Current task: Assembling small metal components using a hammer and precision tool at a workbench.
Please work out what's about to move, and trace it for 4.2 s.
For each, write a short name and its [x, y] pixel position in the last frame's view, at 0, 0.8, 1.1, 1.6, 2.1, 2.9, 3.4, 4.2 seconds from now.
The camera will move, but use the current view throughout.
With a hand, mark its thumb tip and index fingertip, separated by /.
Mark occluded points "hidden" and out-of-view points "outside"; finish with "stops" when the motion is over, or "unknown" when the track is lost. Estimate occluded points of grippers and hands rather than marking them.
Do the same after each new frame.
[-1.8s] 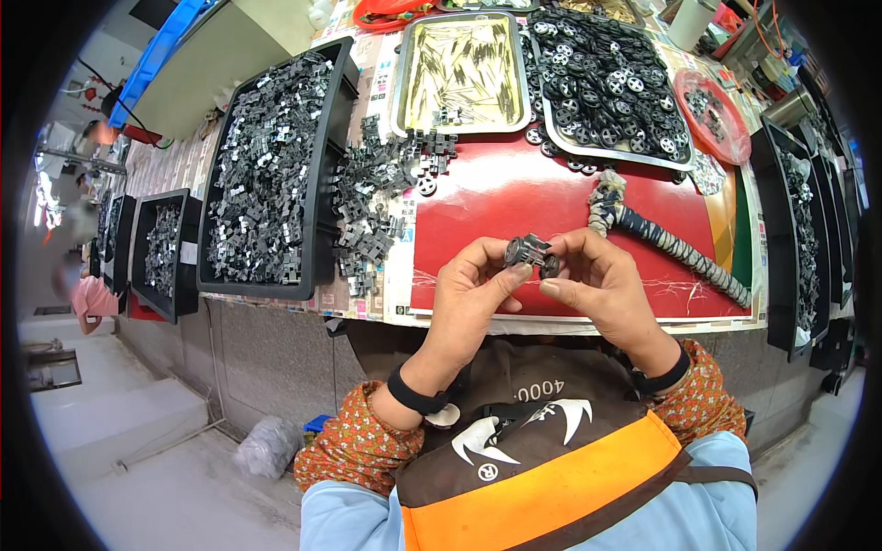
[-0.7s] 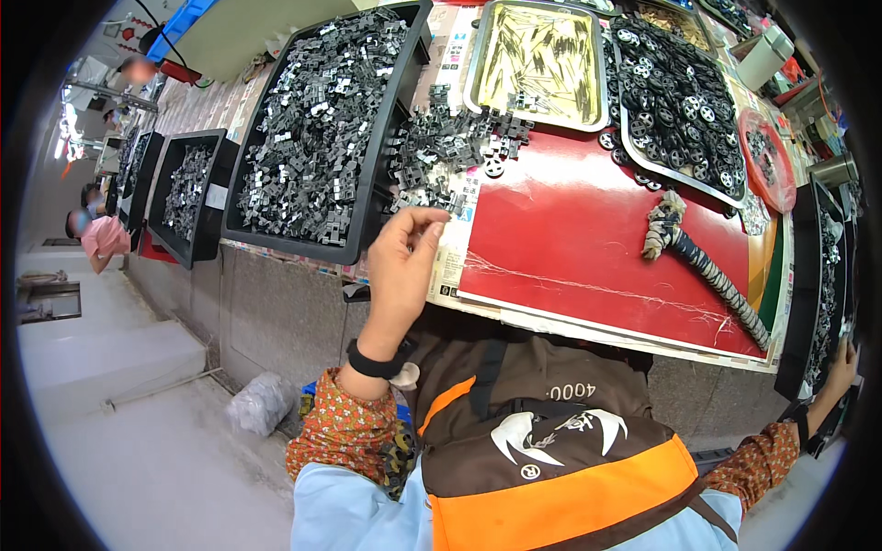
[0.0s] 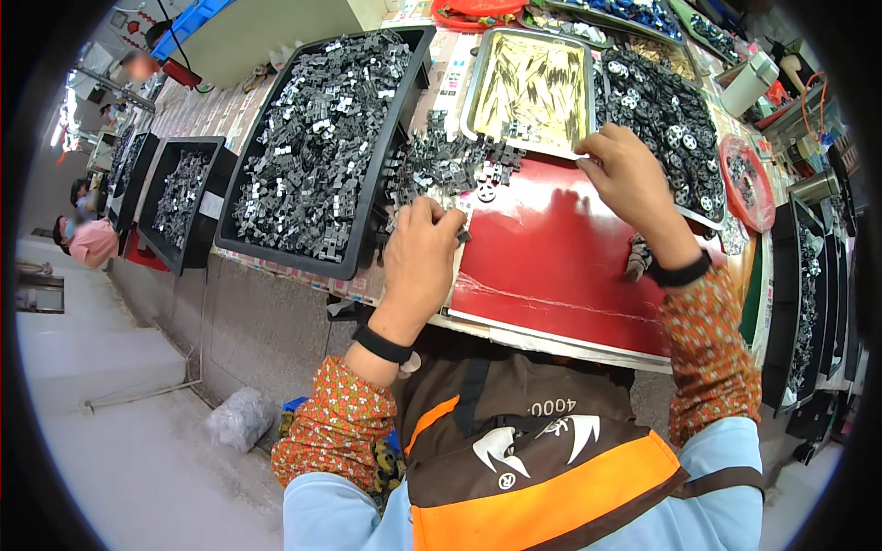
small gray metal chassis bracket: [462, 236] [473, 207] [481, 218] [484, 247] [511, 262] [531, 278] [536, 271] [544, 274]
thin metal axle pin: hidden hidden hidden hidden [532, 262] [546, 284] stops
left hand: [451, 242]/[458, 222] [474, 220]/[460, 192] [482, 230]/[475, 199] [469, 246]/[482, 231] [497, 256]/[513, 241] [526, 275]/[532, 252] [532, 283]/[534, 261] [537, 286]/[536, 274]
right hand: [584, 159]/[586, 154] [557, 121]/[555, 121] [551, 121]/[550, 117] [546, 160]/[550, 157] [556, 266]/[553, 256] [559, 288]/[563, 281] [560, 280]/[557, 285] [560, 284]/[558, 292]

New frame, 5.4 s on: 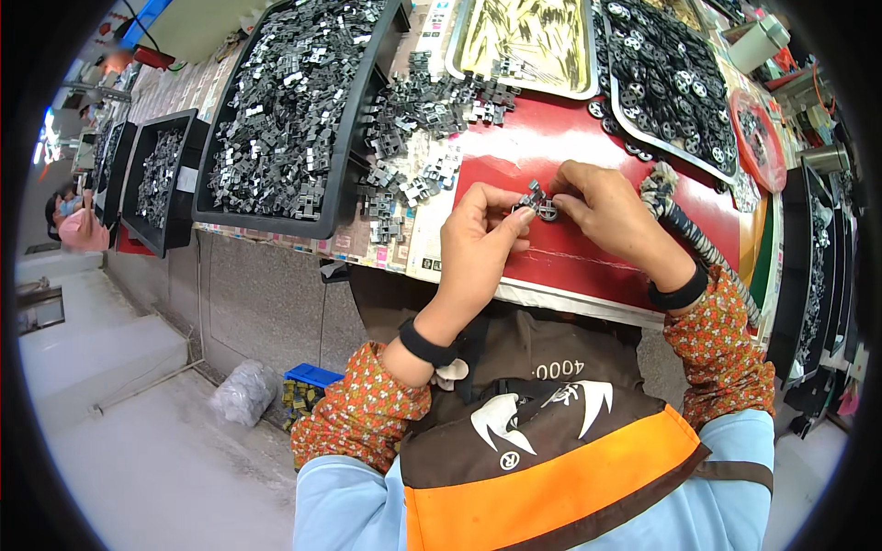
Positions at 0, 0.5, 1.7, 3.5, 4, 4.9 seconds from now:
small gray metal chassis bracket: [533, 201] [541, 198] [553, 208] [554, 208] [554, 204] [554, 196]
cloth-wrapped hammer: [700, 242] [700, 242] [718, 248] [718, 256] stops
left hand: [526, 211]/[519, 203] [536, 210]/[530, 202] [545, 219]/[539, 212] [546, 222]/[540, 214] [546, 217]/[539, 207] [549, 208]/[537, 197]
right hand: [560, 201]/[561, 192] [595, 226]/[597, 219] [705, 232]/[706, 216] [657, 203]/[650, 188] [566, 310]/[551, 293] [560, 210]/[570, 185]

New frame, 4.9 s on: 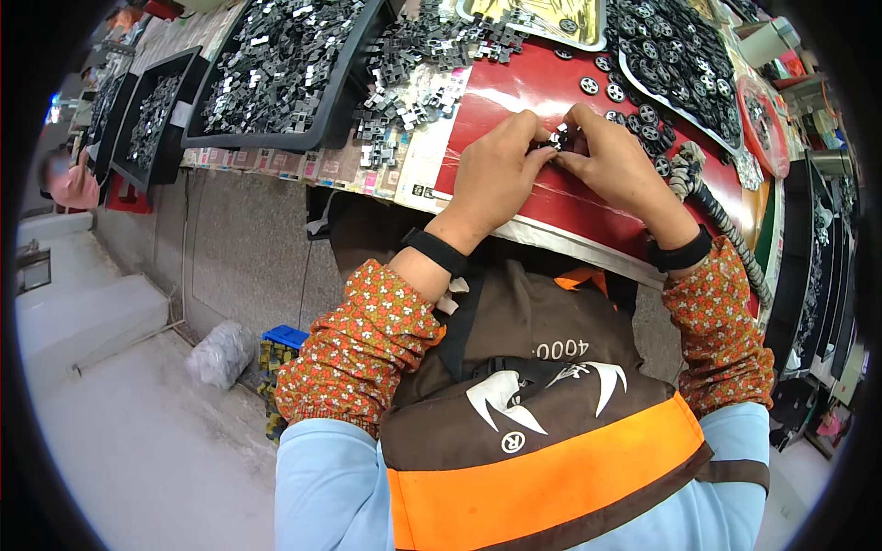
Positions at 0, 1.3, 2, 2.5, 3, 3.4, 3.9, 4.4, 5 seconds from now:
small gray metal chassis bracket: [557, 138] [580, 129] [566, 150] [567, 148] [567, 149] [568, 148] [568, 151] [568, 151] [553, 151]
black wheel with silver spokes: hidden [614, 118] [580, 147] [580, 142] [581, 141] [581, 140] [579, 146] [579, 146] [561, 142]
left hand: [551, 150]/[539, 137] [575, 151]/[567, 136] [562, 158]/[549, 146] [566, 158]/[554, 146] [567, 157]/[555, 146] [566, 156]/[555, 145] [565, 161]/[557, 147] [564, 162]/[557, 146] [551, 158]/[540, 146]
right hand: [562, 156]/[573, 133] [614, 114]/[610, 103] [586, 160]/[577, 136] [591, 148]/[583, 137] [591, 149]/[587, 137] [592, 149]/[586, 137] [599, 167]/[582, 134] [603, 173]/[591, 136] [707, 218]/[717, 202]

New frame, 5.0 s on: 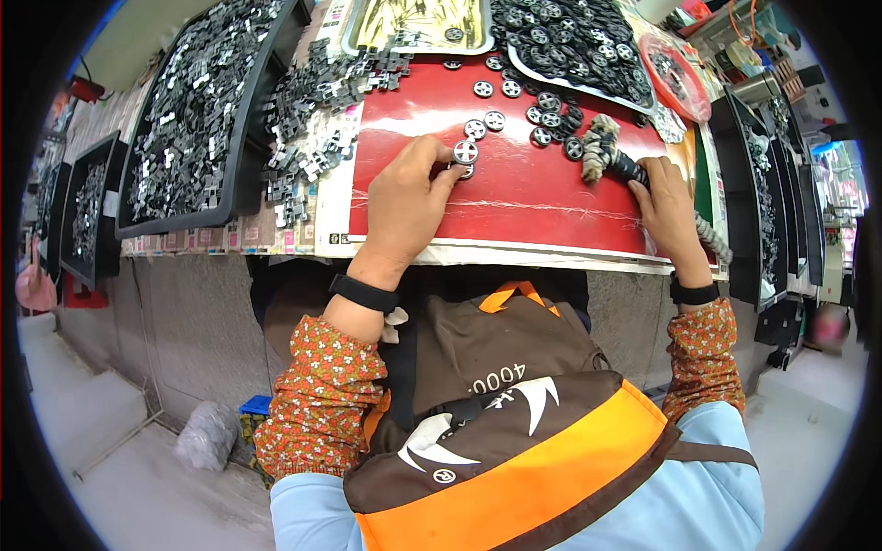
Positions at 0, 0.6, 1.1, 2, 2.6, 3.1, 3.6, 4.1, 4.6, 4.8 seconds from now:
small gray metal chassis bracket: [459, 163] [447, 164] [461, 163] [460, 162] [455, 166] [465, 210] [522, 227] [793, 224] hidden hidden
cloth-wrapped hammer: [648, 186] [591, 130] [584, 110] [579, 157] [661, 199] [666, 205] stops
thin metal axle pin: hidden hidden hidden hidden [452, 174] [465, 218] [521, 233] hidden hidden hidden
black wheel with silver spokes: [464, 171] [455, 169] [466, 172] [466, 170] [477, 183] [490, 222] [543, 236] hidden hidden hidden
black wheel with silver spokes: [464, 152] [448, 154] [466, 154] [465, 152] [427, 161] [439, 212] [501, 226] hidden hidden hidden
left hand: [459, 170]/[445, 162] [447, 170]/[436, 165] [457, 171]/[446, 163] [455, 168]/[447, 160] [443, 179]/[442, 178] [454, 226]/[453, 216] [495, 255]/[484, 227] [360, 266]/[361, 254] [276, 353]/[272, 347] [290, 367]/[280, 362]
right hand: [634, 183]/[641, 165] [586, 163]/[568, 90] [579, 135]/[567, 61] [570, 170]/[557, 114] [640, 187]/[641, 153] [481, 248]/[479, 219] [537, 260]/[535, 219] [785, 228]/[796, 225] [747, 197]/[744, 178] [556, 244]/[537, 228]

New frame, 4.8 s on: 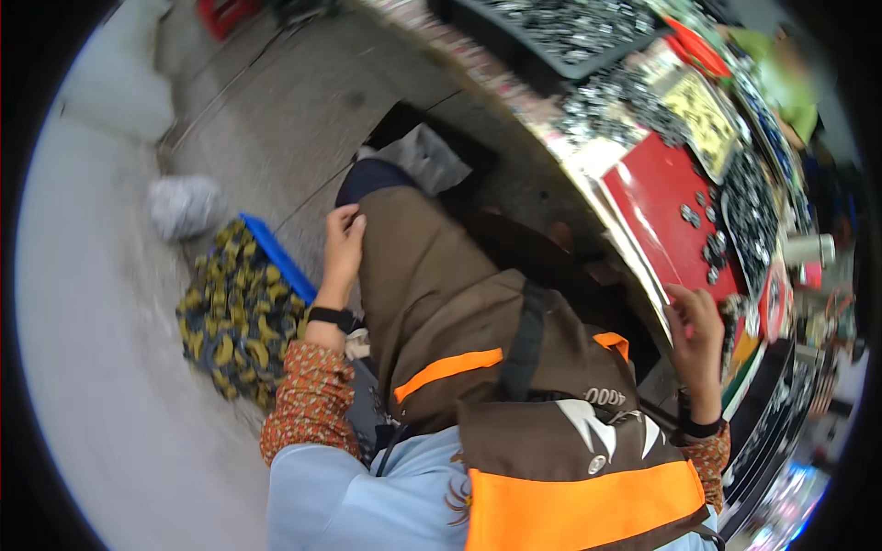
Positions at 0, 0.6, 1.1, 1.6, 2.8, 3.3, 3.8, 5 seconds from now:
left hand: [359, 220]/[352, 208] [352, 245]/[351, 242] [351, 232]/[338, 234] [358, 190]/[355, 190] [377, 207]/[377, 214] [359, 219]/[360, 222] [344, 198]/[344, 197] [620, 197]/[623, 192]
right hand: [675, 310]/[678, 290] [632, 262]/[641, 247] [433, 201]/[433, 190] [481, 188]/[482, 190] [580, 223]/[590, 222] [539, 231]/[547, 234] [454, 196]/[458, 198] [691, 286]/[691, 285]

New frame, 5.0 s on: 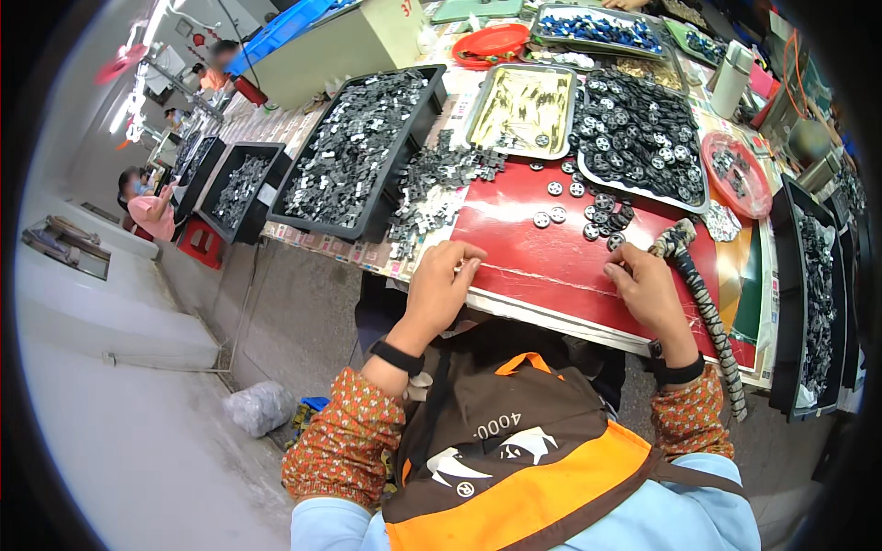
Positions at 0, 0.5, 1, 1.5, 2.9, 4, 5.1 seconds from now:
black wheel with silver spokes: hidden [611, 269] [583, 268] [554, 226] stops
small gray metal chassis bracket: hidden hidden hidden hidden [495, 227] [480, 248] [488, 265]
left hand: [474, 264]/[477, 256] [475, 244]/[479, 229] [455, 230]/[460, 223] [480, 197]/[485, 169] [493, 238]/[487, 214] [473, 239]/[489, 236] [478, 261]/[492, 248]
right hand: [610, 268]/[614, 266] [608, 277]/[607, 266] [588, 275]/[591, 265] [562, 229]/[563, 218] [543, 151]/[553, 149] [540, 242]/[535, 233] [511, 280]/[515, 268]

